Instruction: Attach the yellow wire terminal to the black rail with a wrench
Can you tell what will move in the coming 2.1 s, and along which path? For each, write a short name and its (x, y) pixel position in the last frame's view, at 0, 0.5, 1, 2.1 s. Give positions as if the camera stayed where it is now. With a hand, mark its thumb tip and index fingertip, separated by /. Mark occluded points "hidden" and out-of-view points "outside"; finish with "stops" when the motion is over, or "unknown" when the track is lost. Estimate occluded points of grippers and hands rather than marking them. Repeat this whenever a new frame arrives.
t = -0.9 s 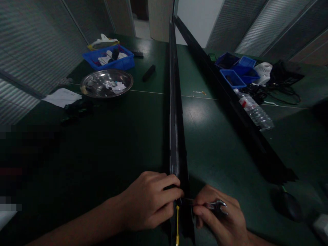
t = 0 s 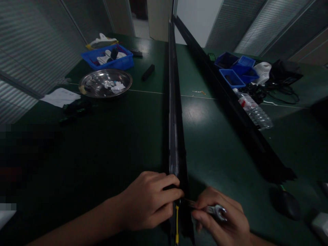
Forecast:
silver wrench: (204, 208) (205, 204) (204, 201) (201, 200)
right hand: (197, 213)/(198, 213) (200, 211)/(200, 215) (199, 205)/(199, 209) (195, 203)/(187, 204)

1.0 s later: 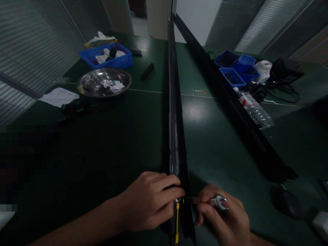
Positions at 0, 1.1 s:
right hand: (200, 206)/(200, 210) (196, 203)/(188, 205)

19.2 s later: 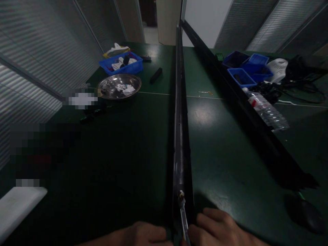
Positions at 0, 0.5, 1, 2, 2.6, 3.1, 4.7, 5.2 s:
silver wrench: (184, 222) (185, 216) (185, 209) (200, 188) (203, 189) (201, 188) (190, 184) (189, 186)
yellow wire with ring terminals: hidden hidden hidden (181, 211) (181, 214) (181, 214) (183, 218) (183, 218)

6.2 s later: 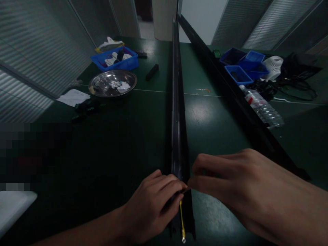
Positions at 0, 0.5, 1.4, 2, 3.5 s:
left hand: (181, 195)/(188, 195) (181, 196)/(188, 193) (178, 193)/(182, 200) (178, 191)/(184, 198) (179, 193)/(185, 199)
right hand: (210, 186)/(197, 196) (206, 188)/(203, 205) (206, 188)/(197, 197) (200, 191)/(199, 200) (207, 185)/(202, 203)

